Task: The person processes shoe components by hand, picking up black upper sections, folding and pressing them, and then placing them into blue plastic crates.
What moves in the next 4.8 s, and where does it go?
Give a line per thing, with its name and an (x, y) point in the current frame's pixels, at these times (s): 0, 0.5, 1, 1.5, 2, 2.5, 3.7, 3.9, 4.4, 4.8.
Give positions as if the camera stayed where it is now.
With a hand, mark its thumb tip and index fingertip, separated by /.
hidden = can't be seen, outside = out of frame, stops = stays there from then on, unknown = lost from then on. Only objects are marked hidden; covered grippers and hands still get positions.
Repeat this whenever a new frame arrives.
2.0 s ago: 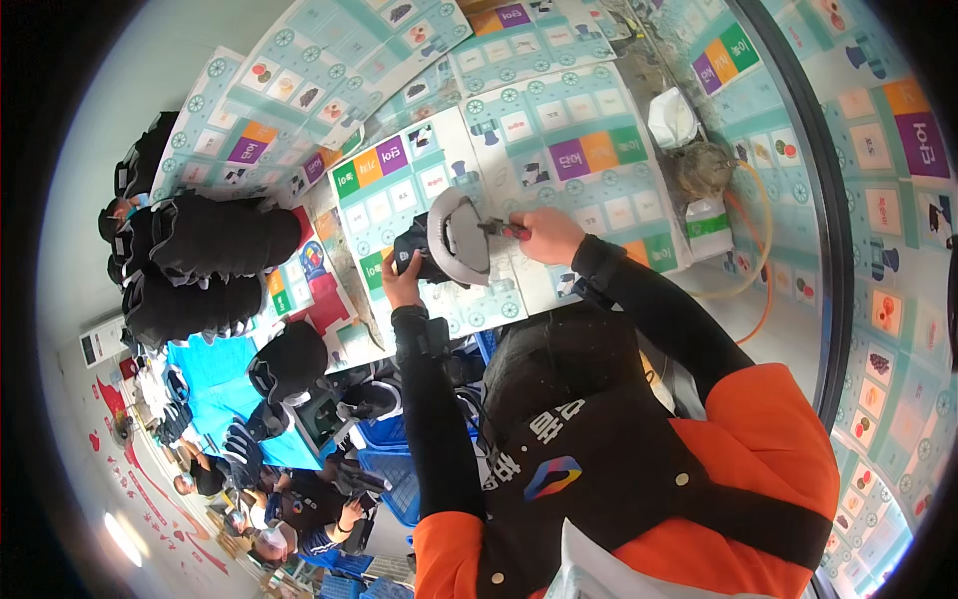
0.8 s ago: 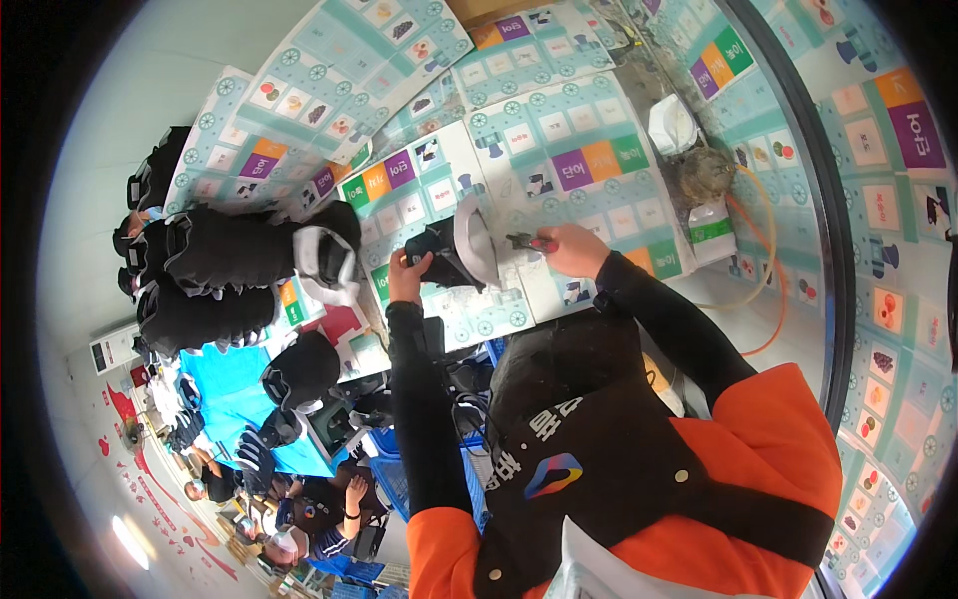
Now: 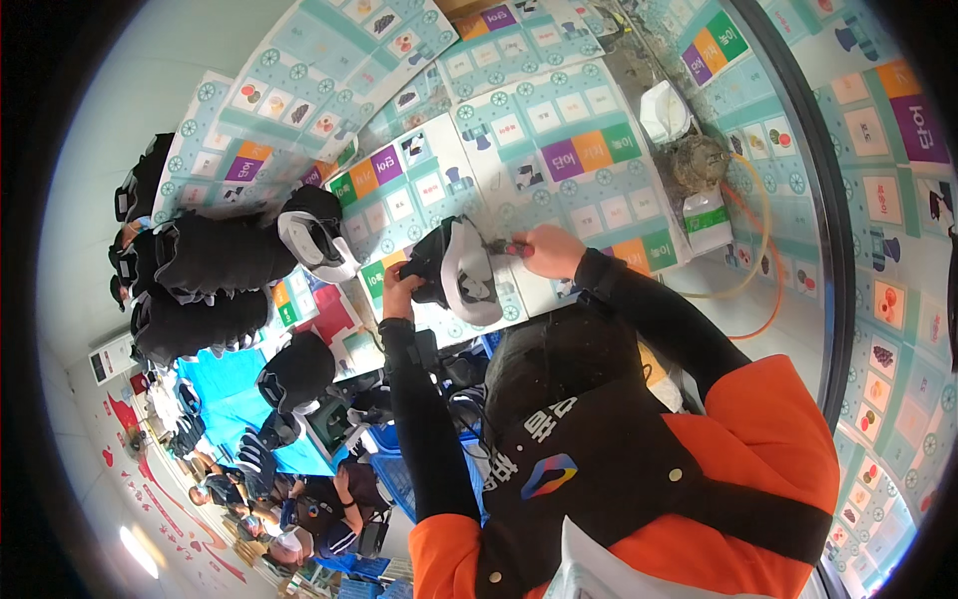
black shoe upper with gray lining: (454, 270) (459, 281) (448, 267) (450, 263) (451, 264) (448, 266) (454, 259) (440, 271) (438, 242) (439, 243)
red-handled spray gun with hose: (510, 249) (511, 265) (519, 239) (502, 248) (490, 238) (501, 257) (557, 219) (568, 213) (539, 236) (530, 250)
left hand: (416, 278)/(409, 261) (411, 270)/(417, 262) (394, 255)/(403, 252) (400, 262)/(403, 260) (404, 261)/(407, 261) (405, 259)/(408, 261) (425, 263)/(413, 253) (409, 281)/(401, 267) (481, 212)/(465, 213) (484, 211)/(468, 211)
right hand: (527, 255)/(516, 249) (530, 271)/(522, 268) (541, 260)/(532, 249) (517, 252)/(510, 247) (508, 250)/(498, 243) (516, 266)/(505, 260) (569, 238)/(568, 233) (577, 232)/(568, 220) (560, 247)/(551, 236) (551, 255)/(546, 249)

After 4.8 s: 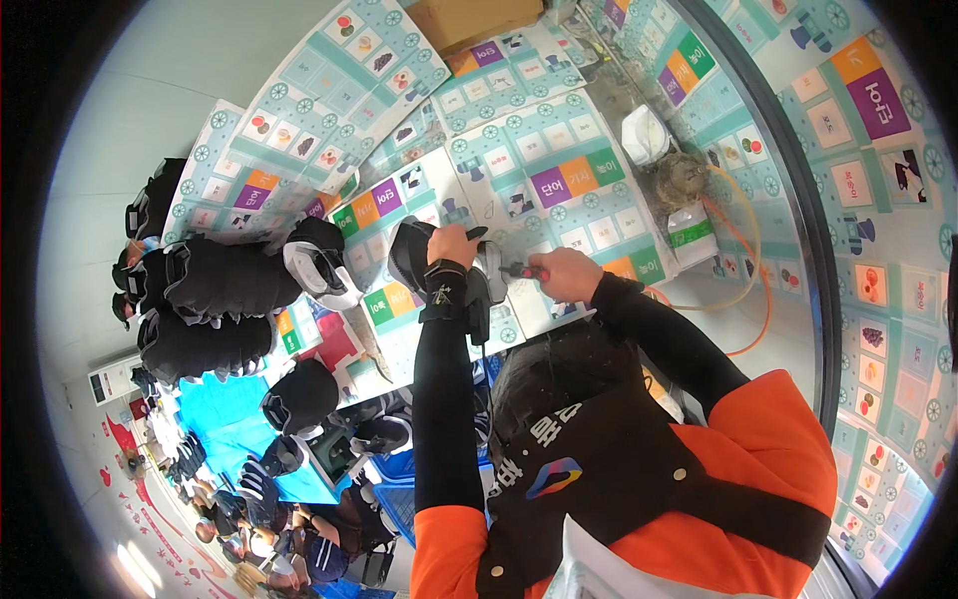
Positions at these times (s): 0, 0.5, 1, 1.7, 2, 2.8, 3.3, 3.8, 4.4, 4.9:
black shoe upper with gray lining: (437, 270) (432, 266) (426, 240) (435, 261) (437, 274) (418, 297) (444, 306) (416, 310) (430, 286) (431, 278)
red-handled spray gun with hose: (522, 271) (518, 284) (519, 253) (521, 253) (514, 262) (541, 239) (573, 228) (573, 228) (569, 218) (559, 210)
left hand: (479, 238)/(464, 239) (468, 244)/(458, 243) (467, 233)/(455, 227) (475, 272)/(460, 261) (476, 301)/(462, 280) (422, 316)/(411, 305) (409, 355)/(398, 336) (374, 357)/(373, 340) (390, 312)/(394, 311) (398, 293)/(402, 292)
right hand: (543, 276)/(538, 270) (541, 295)/(532, 286) (536, 263)/(528, 255) (538, 264)/(530, 259) (532, 269)/(527, 266) (554, 261)/(551, 246) (471, 282)/(485, 275) (450, 305)/(437, 270) (575, 234)/(582, 216) (570, 221)/(565, 210)

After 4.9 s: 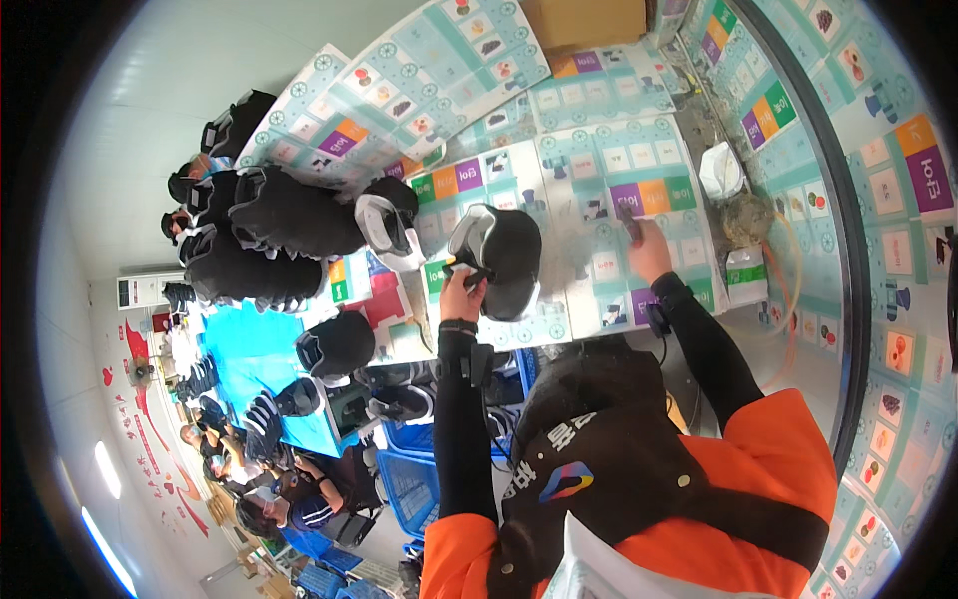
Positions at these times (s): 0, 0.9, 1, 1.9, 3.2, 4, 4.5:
black shoe upper with gray lining: (495, 262) (499, 257) (500, 256) (500, 251) (474, 346) hidden hidden
black shoe upper with gray lining: (389, 223) (389, 223) (389, 223) (389, 223) (389, 223) (389, 223) (405, 209)
red-handled spray gun with hose: (630, 223) (606, 258) (602, 263) (622, 256) (633, 220) (638, 218) (646, 226)
left hand: (462, 269)/(465, 269) (464, 272)/(464, 270) (463, 273)/(464, 270) (454, 260)/(454, 256) (429, 358)/(418, 355) (424, 305)/(415, 295) (375, 194)/(365, 191)
right hand: (636, 237)/(634, 225) (605, 274)/(602, 260) (607, 279)/(603, 265) (630, 270)/(624, 260) (642, 236)/(636, 218) (668, 228)/(671, 207) (698, 358)/(701, 351)

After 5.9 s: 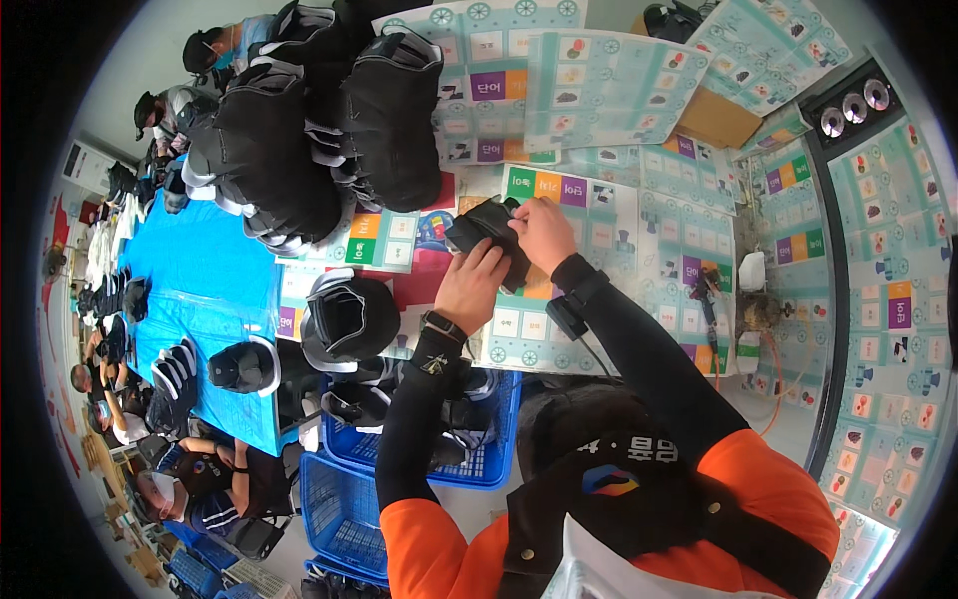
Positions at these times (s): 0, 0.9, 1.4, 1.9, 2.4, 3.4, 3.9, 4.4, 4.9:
black shoe upper with gray lining: (491, 243) (500, 242) (510, 265) (542, 285) (568, 314) (600, 297) (606, 263) (636, 255) (647, 262)
red-handled spray gun with hose: (705, 294) (705, 294) (705, 294) (705, 294) (679, 291) (706, 311) (714, 316) (733, 307) (737, 309)
left hand: (494, 284)/(509, 258) (478, 324)/(484, 300) (460, 315)/(441, 324) (501, 258)/(485, 258) (548, 308)/(538, 302) (560, 275)/(561, 287) (568, 260)/(564, 265) (580, 262)/(570, 261) (587, 259)/(578, 250)
right hand: (515, 221)/(524, 217) (531, 232)/(540, 226) (542, 255)/(549, 249) (593, 260)/(600, 233) (682, 318)/(687, 306) (701, 329)/(695, 321) (718, 327)/(714, 317) (735, 317)/(730, 306) (739, 320)/(734, 309)

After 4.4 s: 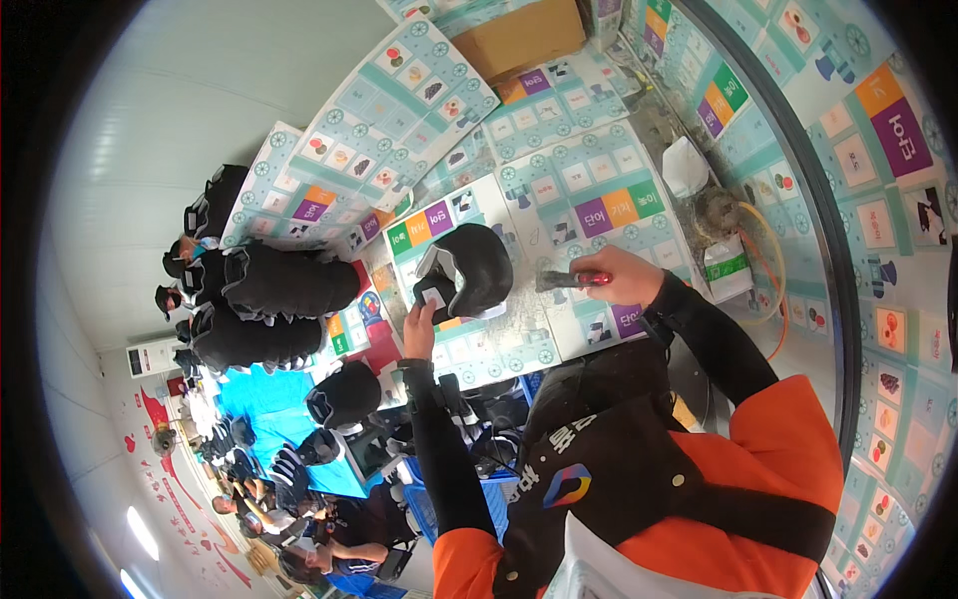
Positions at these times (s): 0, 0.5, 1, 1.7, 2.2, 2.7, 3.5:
black shoe upper with gray lining: (465, 273) (464, 280) (459, 293) (471, 370) (411, 472) (346, 478) (344, 481)
red-handled spray gun with hose: (572, 279) (581, 276) (570, 282) (604, 228) (583, 227) (580, 246) hidden
left hand: (429, 304)/(430, 303) (420, 306)/(420, 297) (432, 314)/(424, 305) (447, 402)/(442, 403) (408, 482)/(416, 481) (342, 486)/(350, 479) (340, 415)/(320, 414)
right hand: (591, 284)/(582, 272) (601, 283)/(591, 271) (589, 282)/(578, 273) (607, 245)/(593, 226) (585, 236)/(575, 221) (582, 255)/(578, 249) (429, 361)/(426, 352)

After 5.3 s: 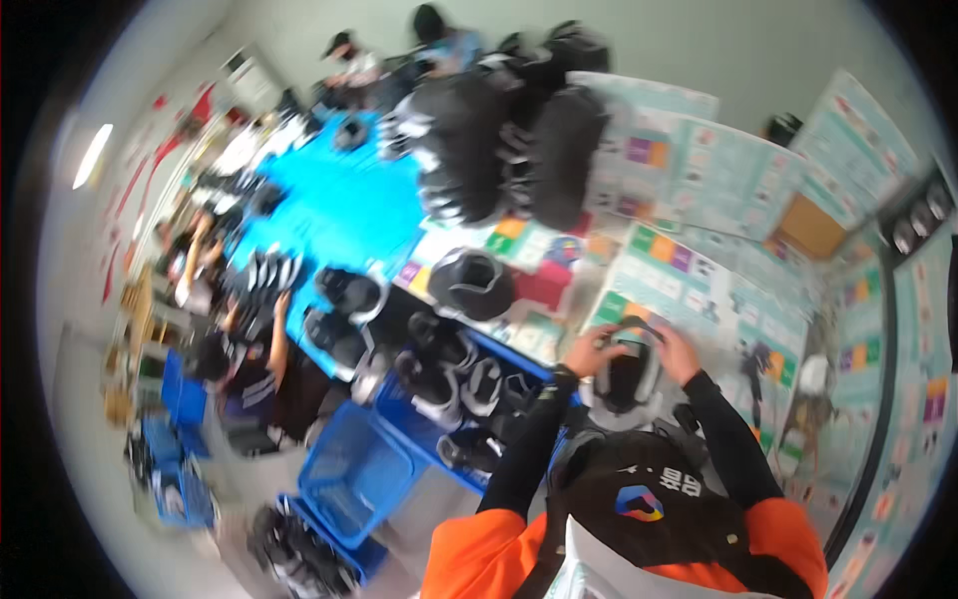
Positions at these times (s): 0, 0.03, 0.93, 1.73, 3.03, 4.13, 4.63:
black shoe upper with gray lining: (626, 371) (630, 369) (636, 366) (630, 322) (629, 342) stops
red-handled spray gun with hose: (756, 374) (756, 374) (756, 374) (756, 374) (748, 361) (717, 371) (732, 373)
left hand: (619, 343)/(612, 320) (624, 350)/(616, 326) (617, 333)/(613, 336) (629, 313)/(634, 302) (629, 308)/(623, 312) (633, 315)/(627, 314) (635, 315)/(630, 316)
right hand: (658, 338)/(653, 324) (660, 343)/(656, 331) (666, 339)/(665, 343) (704, 314)/(697, 315) (746, 374)/(750, 368) (726, 384)/(718, 376) (737, 382)/(733, 375)

